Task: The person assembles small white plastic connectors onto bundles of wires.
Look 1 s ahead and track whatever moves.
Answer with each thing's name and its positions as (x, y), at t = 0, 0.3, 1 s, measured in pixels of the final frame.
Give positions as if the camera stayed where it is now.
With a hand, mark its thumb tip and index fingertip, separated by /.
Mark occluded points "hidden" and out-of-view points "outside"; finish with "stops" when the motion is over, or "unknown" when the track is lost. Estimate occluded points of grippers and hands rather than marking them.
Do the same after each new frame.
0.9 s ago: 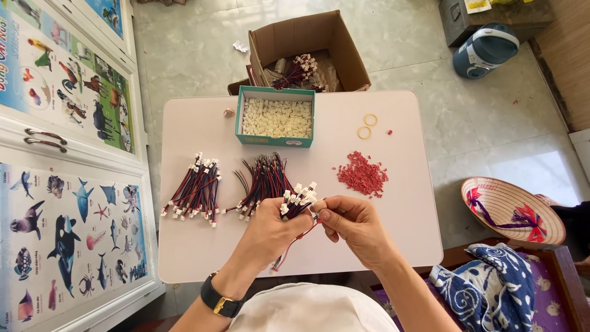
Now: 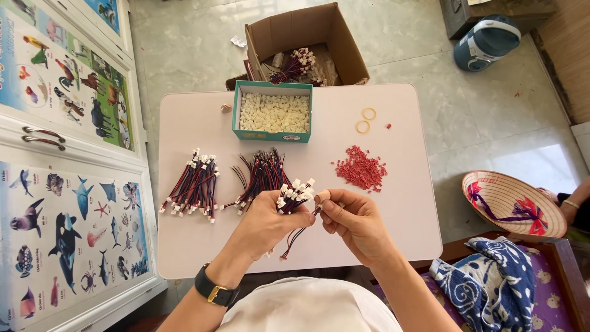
bundle of red and black wires with white connectors: (292, 199) (288, 198) (229, 211)
single red and black wire with white connector: (299, 231) (284, 232) hidden
left hand: (312, 217)/(305, 218) (307, 216)/(301, 217) (242, 205)/(239, 207)
right hand: (329, 202)/(320, 200) (318, 204)/(310, 203) (295, 210)/(305, 207)

